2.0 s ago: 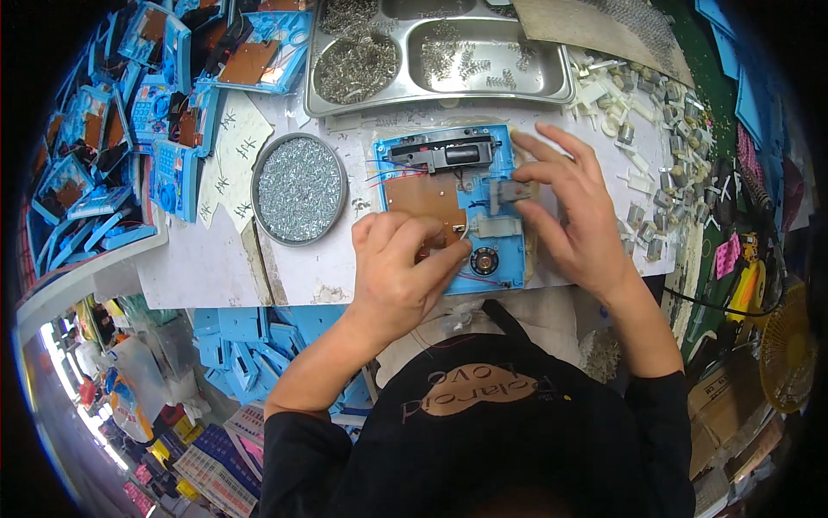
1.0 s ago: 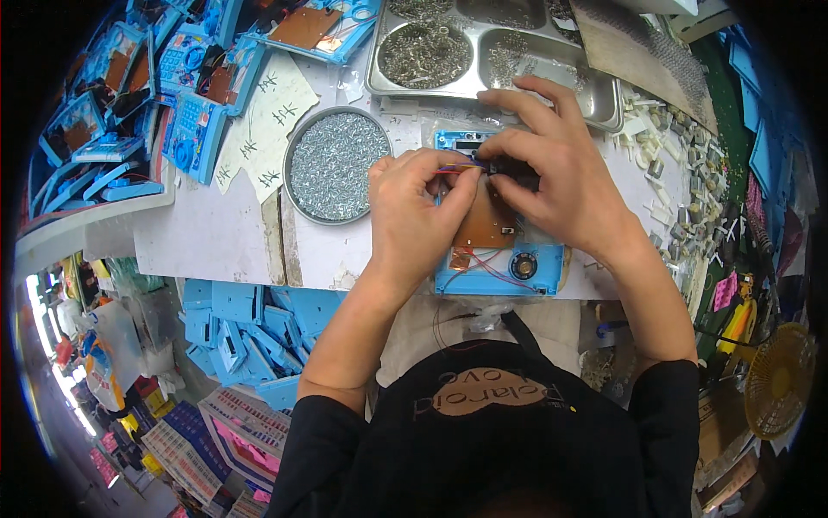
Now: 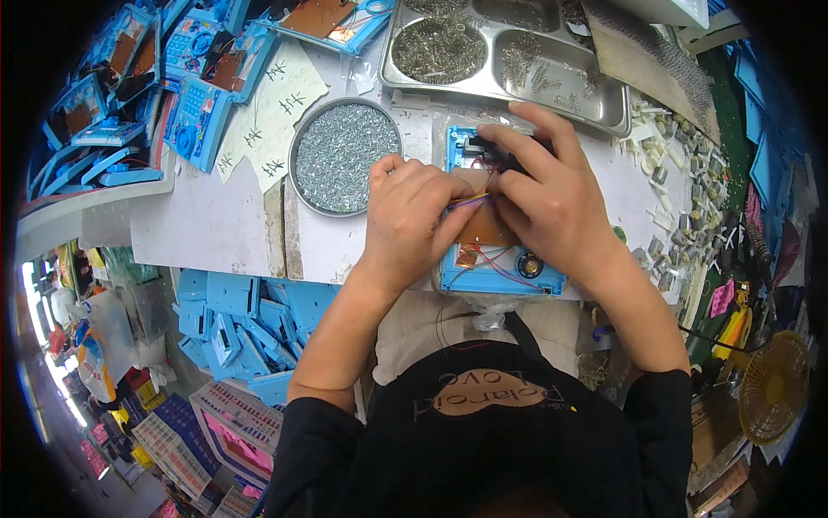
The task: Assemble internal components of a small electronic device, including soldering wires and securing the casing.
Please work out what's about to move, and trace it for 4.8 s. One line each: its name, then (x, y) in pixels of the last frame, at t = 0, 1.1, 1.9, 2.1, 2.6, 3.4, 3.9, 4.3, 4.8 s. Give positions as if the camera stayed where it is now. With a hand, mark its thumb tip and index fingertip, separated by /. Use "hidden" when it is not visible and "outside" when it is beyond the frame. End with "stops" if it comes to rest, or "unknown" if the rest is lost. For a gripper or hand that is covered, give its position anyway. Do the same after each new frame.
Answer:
black-handled soldering iron: (756, 249) (756, 249) (756, 249) (756, 249) (756, 249) (759, 278) (751, 313) (630, 279) (627, 277)
bunch of thin coloured wires: (474, 198) (535, 188) (543, 191) (543, 192) hidden hidden hidden hidden hidden
left hand: (471, 204)/(462, 199) (521, 197)/(529, 183) (527, 194)/(541, 186) (529, 195)/(539, 186) (537, 199)/(548, 194) (531, 209)/(535, 205) (523, 213)/(538, 206) stops
right hand: (506, 194)/(501, 178) (547, 200)/(555, 188) (554, 206)/(564, 191) (554, 205)/(564, 196) (565, 277)/(574, 265) (761, 306)/(758, 295) (747, 359)/(750, 337) (610, 298)/(631, 283) (605, 294)/(626, 279)

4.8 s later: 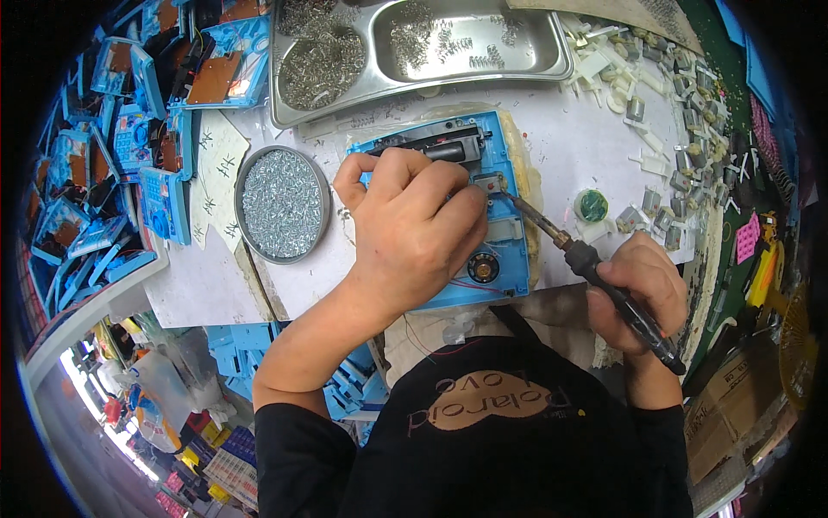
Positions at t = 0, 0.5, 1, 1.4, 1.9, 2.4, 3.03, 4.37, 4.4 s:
black-handled soldering iron: (595, 269) (593, 270) (616, 267) (626, 264) (628, 262) (618, 259) (616, 242) (607, 244) (607, 245)
left hand: (469, 209)/(475, 202) (469, 207)/(474, 201) (468, 208)/(473, 202) (465, 208)/(471, 201) (459, 210)/(468, 195) (420, 199)/(425, 181) (468, 195)/(480, 181) stops
right hand: (583, 282)/(602, 266) (580, 285)/(600, 266) (606, 284)/(626, 268) (607, 283)/(630, 269) (605, 286)/(629, 269) (602, 277)/(624, 257) (593, 270)/(615, 249) stops

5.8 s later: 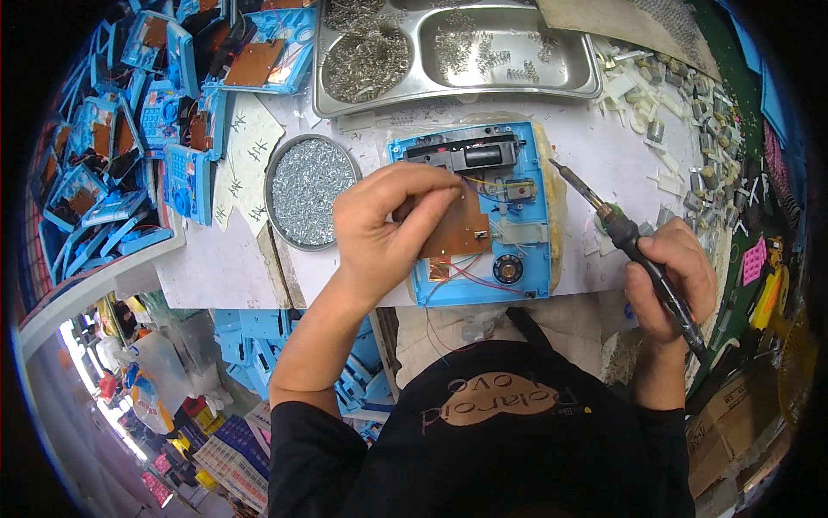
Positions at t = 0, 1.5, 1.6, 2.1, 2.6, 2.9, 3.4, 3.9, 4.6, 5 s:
black-handled soldering iron: (629, 242) (507, 171) (566, 166) (581, 249) (565, 245) (564, 247) (580, 243) (570, 231) stops
left hand: (447, 192)/(450, 182) (464, 188)/(454, 185) stops
right hand: (625, 264)/(646, 240) (495, 221)/(489, 172) (532, 223)/(547, 170) (576, 270)/(583, 242) (562, 258)/(562, 238) (562, 254)/(555, 244) (578, 259)/(579, 234) (572, 244)/(564, 220) stops

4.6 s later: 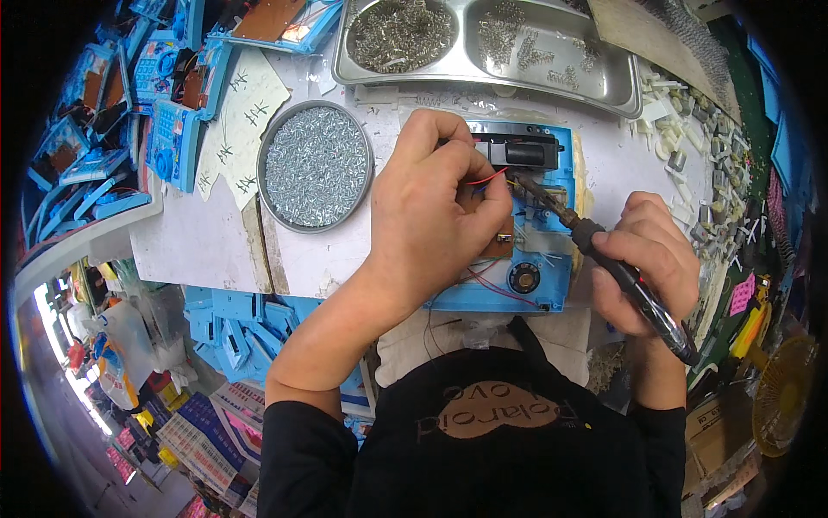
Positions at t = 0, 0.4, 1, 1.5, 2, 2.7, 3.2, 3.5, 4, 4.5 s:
black-handled soldering iron: (599, 246) (600, 250) (604, 250) (604, 251) (597, 247) (596, 246) (614, 262) (623, 265) (674, 239) (578, 179)
left hand: (492, 180)/(482, 175) (492, 180)/(481, 175) (486, 179)/(478, 173) (484, 183)/(478, 175) (486, 183)/(480, 175) (483, 178)/(477, 174) (484, 176)/(477, 172) (484, 179)/(476, 173) (524, 246)/(539, 233) (524, 234)/(517, 223)
right hand: (594, 260)/(599, 236) (599, 263)/(602, 242) (602, 263)/(606, 240) (600, 266)/(608, 243) (591, 264)/(600, 239) (589, 261)/(597, 235) (609, 277)/(618, 253) (616, 287)/(629, 255) (646, 281)/(680, 232) (556, 226)/(575, 170)

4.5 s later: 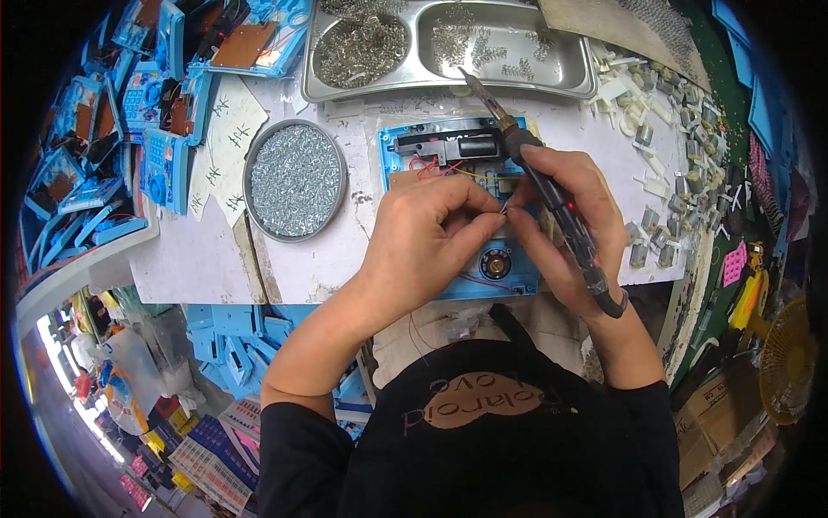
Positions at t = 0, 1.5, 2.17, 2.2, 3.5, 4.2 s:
black-handled soldering iron: (533, 162) (583, 293) (602, 293) (602, 293) (591, 285) (603, 286)
left hand: (492, 222)/(484, 213) (476, 249)/(486, 238) (473, 250)/(484, 239) (472, 251)/(483, 239) (471, 261)/(485, 244) (469, 258)/(482, 242)
right hand: (520, 211)/(525, 153) (581, 302)/(572, 286) (599, 303)/(601, 282) (599, 303)/(600, 282) (588, 295)/(582, 274) (601, 298)/(600, 274)

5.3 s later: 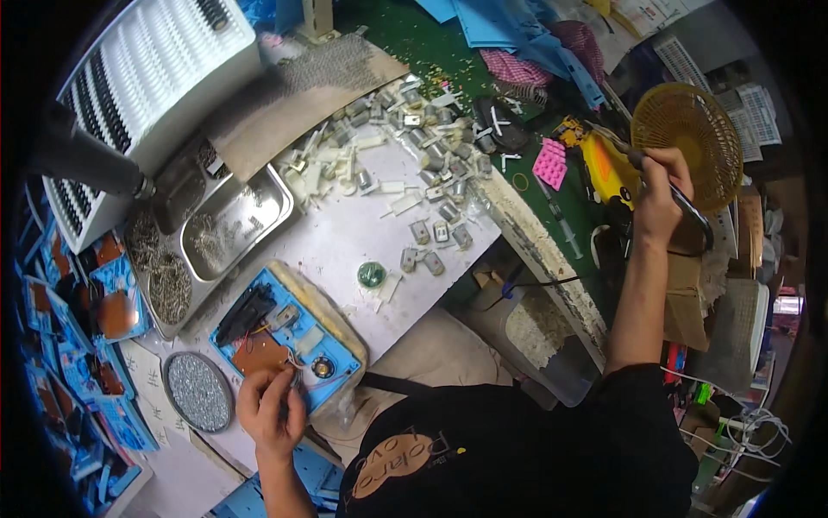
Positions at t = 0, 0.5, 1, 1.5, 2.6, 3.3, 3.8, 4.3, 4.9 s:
black-handled soldering iron: (647, 166) (496, 118) stops
stacked blue plastic back covers: hidden hidden hidden hidden hidden outside (418, 11) (431, 60) (226, 342)
left hand: (289, 388)/(287, 373) (272, 401)/(268, 389) (280, 388)/(270, 377) (291, 348)/(286, 329) (302, 344)/(297, 315) (279, 329)/(267, 322) (275, 315)/(255, 284) (297, 380)/(296, 363) (198, 370)/(203, 336)
right hand: (645, 158)/(644, 155) (578, 129)/(567, 124) (304, 306)/(315, 291) (302, 308)/(315, 296) (302, 300)/(313, 299) (412, 16)/(432, 3) unknown

